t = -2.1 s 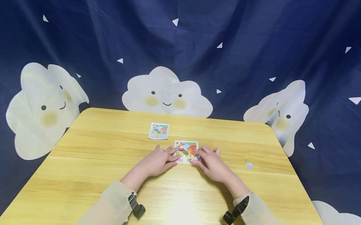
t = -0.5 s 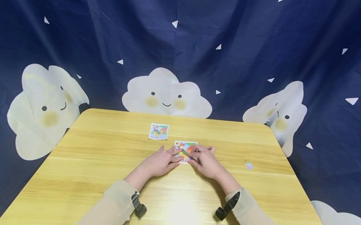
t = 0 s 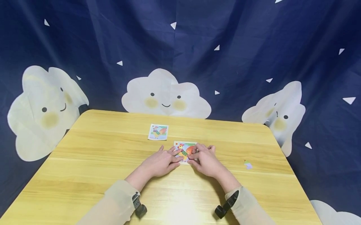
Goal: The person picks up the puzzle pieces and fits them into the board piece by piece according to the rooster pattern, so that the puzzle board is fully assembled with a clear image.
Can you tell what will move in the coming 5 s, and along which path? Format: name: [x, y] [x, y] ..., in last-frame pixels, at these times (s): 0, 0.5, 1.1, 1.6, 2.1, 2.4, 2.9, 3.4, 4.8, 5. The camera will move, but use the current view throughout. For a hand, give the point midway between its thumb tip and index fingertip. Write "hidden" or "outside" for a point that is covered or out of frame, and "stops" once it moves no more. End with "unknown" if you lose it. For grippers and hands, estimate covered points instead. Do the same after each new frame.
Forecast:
right hand: [187, 160] [187, 160] [209, 161] [231, 160] [244, 166] [247, 166] [247, 168] [245, 168] [242, 169] [242, 169]

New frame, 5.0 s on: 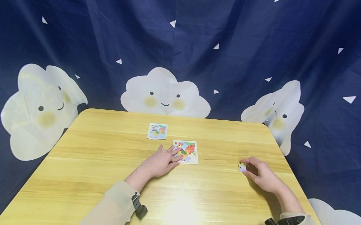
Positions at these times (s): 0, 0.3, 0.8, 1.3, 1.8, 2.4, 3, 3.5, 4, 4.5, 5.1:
green and lavender jigsaw piece: [242, 167] [241, 167] [241, 167] [238, 164] [230, 159] [216, 156] [203, 157] [196, 157] [193, 157] stops
right hand: [242, 168] [241, 168] [239, 167] [235, 165] [228, 160] [214, 157] [201, 158] [194, 158] [190, 157] stops

